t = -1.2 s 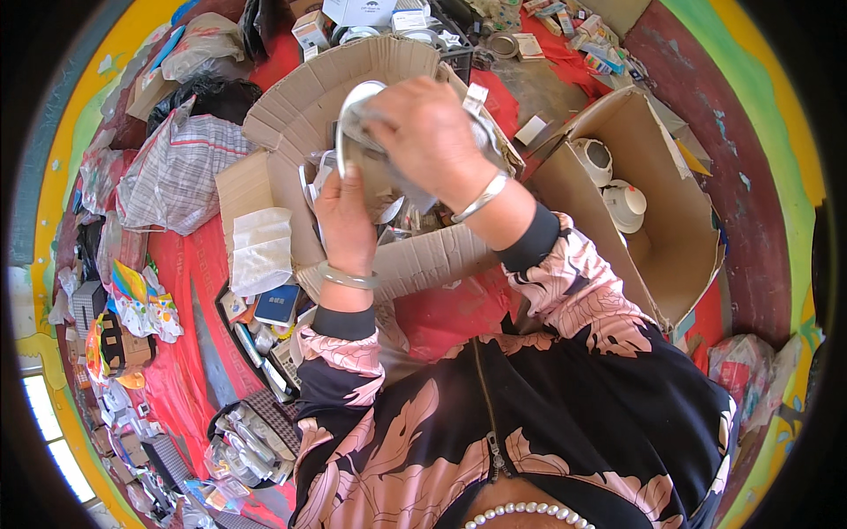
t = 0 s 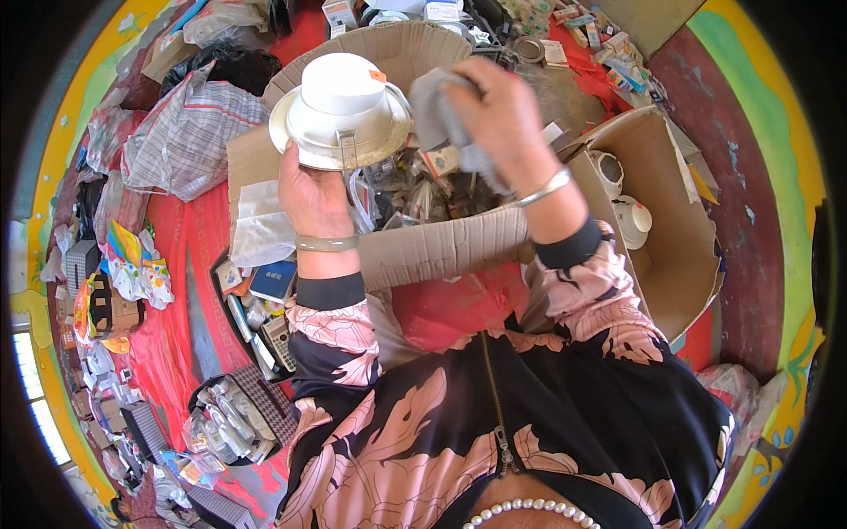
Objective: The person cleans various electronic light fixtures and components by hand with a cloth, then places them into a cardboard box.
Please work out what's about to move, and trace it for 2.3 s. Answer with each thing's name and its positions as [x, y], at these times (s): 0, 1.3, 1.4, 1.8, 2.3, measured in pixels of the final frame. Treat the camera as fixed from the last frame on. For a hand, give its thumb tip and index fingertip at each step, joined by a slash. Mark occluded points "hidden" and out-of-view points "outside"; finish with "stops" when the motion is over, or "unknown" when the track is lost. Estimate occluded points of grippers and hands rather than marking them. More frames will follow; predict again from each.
white round downlight fixture: [341, 111] [324, 109] [322, 110] [308, 117] [311, 125]
grey cleaning cloth: [443, 116] [405, 94] [404, 87] [431, 146] [575, 73]
left hand: [288, 142]/[298, 119] [286, 154]/[297, 126] [284, 154]/[294, 125] [268, 152]/[265, 128] [278, 149]/[276, 131]
right hand: [453, 87]/[454, 78] [395, 149]/[378, 129] [387, 160]/[367, 141] [435, 107]/[425, 100] [459, 186]/[456, 172]

